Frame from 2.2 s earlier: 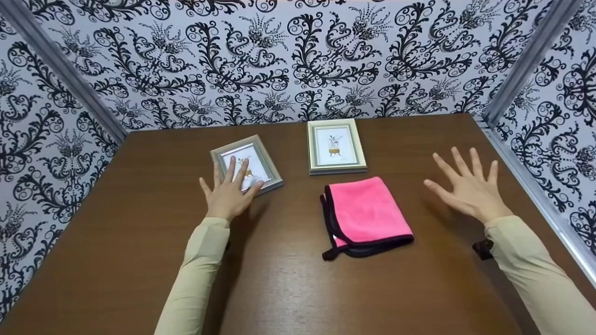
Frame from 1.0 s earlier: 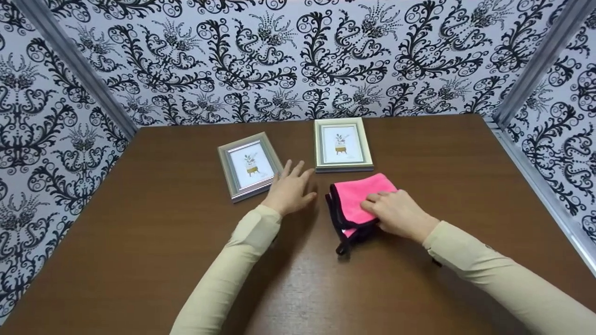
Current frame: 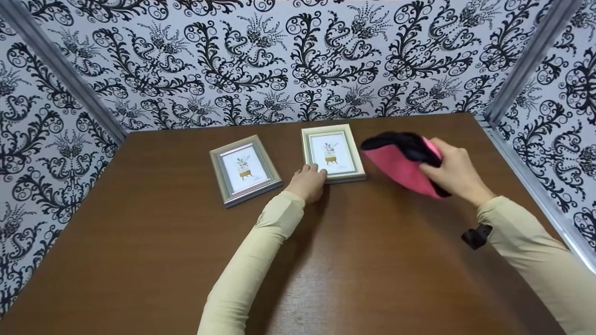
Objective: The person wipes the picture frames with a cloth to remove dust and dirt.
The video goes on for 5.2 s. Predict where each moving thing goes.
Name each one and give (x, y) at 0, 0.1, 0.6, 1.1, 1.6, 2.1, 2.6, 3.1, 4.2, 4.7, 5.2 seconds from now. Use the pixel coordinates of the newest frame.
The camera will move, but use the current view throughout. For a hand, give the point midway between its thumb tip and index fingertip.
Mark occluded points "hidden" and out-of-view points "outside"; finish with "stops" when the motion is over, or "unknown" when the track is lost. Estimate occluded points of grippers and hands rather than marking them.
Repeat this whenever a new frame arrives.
pink cloth with black trim: (404, 163) (405, 160) (398, 157) (380, 157) (356, 179) (344, 174) (318, 178) (353, 174) (320, 178) (360, 170) (334, 169)
cream picture frame with plant print: (332, 154) (331, 157) (333, 180) (345, 212) (348, 219) stops
left hand: (324, 184) (324, 187) (333, 216) (337, 252) (331, 255) (327, 247) stops
right hand: (423, 160) (425, 156) (418, 153) (398, 153) (352, 189) (336, 184) (313, 191) (352, 184) (319, 189) (357, 180) (324, 185)

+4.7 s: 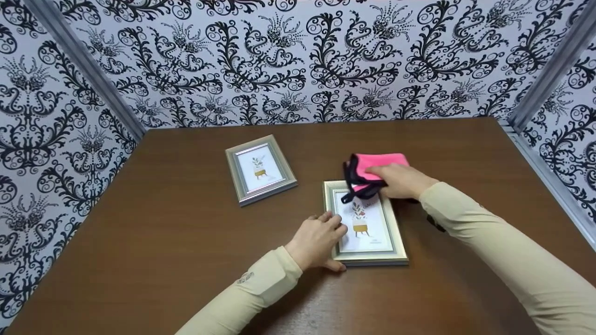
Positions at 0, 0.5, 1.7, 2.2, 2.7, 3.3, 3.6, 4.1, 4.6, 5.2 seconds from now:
pink cloth with black trim: (377, 173) (351, 171) (384, 183) (337, 185) (356, 183) (384, 173) (392, 185) (403, 225) (393, 186) (397, 198)
right hand: (374, 183) (340, 187) (378, 200) (330, 200) (357, 198) (381, 181) (387, 196) (396, 238) (385, 197) (395, 196)

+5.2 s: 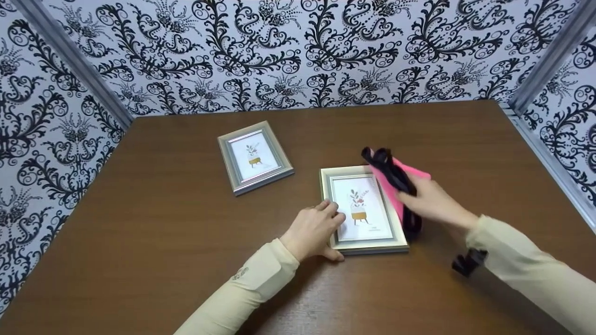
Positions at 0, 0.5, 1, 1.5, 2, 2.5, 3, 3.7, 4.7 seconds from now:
pink cloth with black trim: (398, 184) (408, 216) (383, 182) (381, 177) (395, 219) (389, 204) (378, 171) (379, 172) (365, 179)
right hand: (395, 182) (409, 234) (389, 195) (389, 190) (412, 235) (400, 217) (387, 183) (373, 191) (362, 194)

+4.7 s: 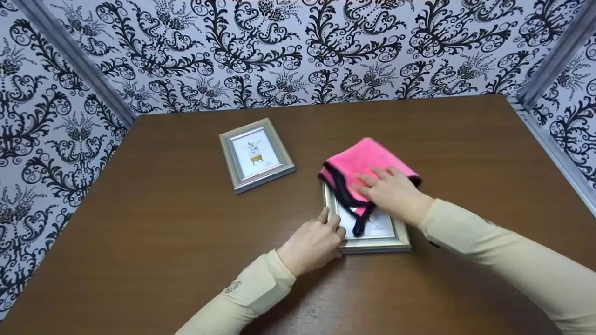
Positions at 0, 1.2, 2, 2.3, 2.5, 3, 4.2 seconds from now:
pink cloth with black trim: (367, 177) (344, 190) (386, 209) (385, 209) (386, 209) (380, 208) (395, 225)
left hand: (342, 246) (341, 248) (340, 246) (333, 214) (328, 180) (329, 169) (332, 169)
right hand: (364, 192) (344, 212) (382, 228) (380, 228) (380, 229) (372, 226) (403, 244)

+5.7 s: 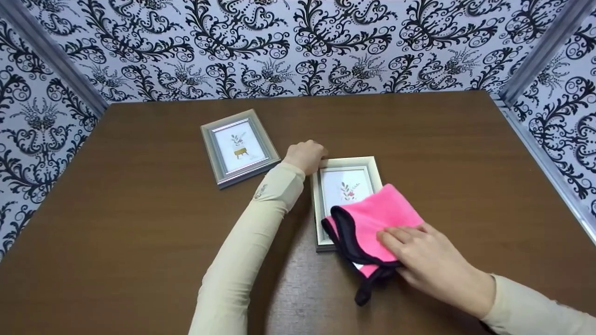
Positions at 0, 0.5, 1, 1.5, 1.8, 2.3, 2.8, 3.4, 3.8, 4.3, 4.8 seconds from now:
pink cloth with black trim: (374, 233) (331, 233) (315, 279) (362, 271) (389, 270) (336, 270) (338, 269) (346, 257) (335, 239) (325, 224) (323, 196)
right hand: (387, 248) (337, 256) (329, 302) (382, 278) (403, 278) (344, 283) (349, 277) (354, 253) (345, 242) (330, 228) (328, 201)

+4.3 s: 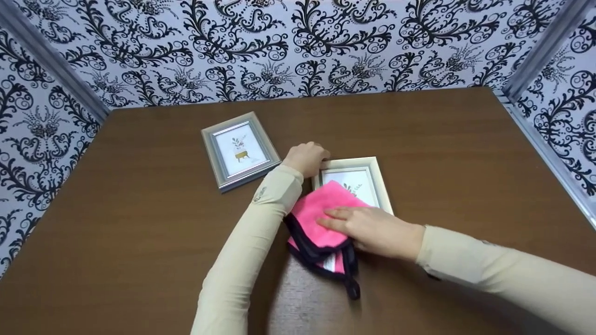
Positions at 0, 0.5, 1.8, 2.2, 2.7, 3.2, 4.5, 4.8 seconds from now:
pink cloth with black trim: (328, 226) (325, 198) (329, 195) (335, 229) (318, 264) (309, 212) (309, 213) (318, 252)
right hand: (333, 230) (330, 203) (340, 203) (353, 242) (328, 270) (317, 212) (317, 216) (327, 256)

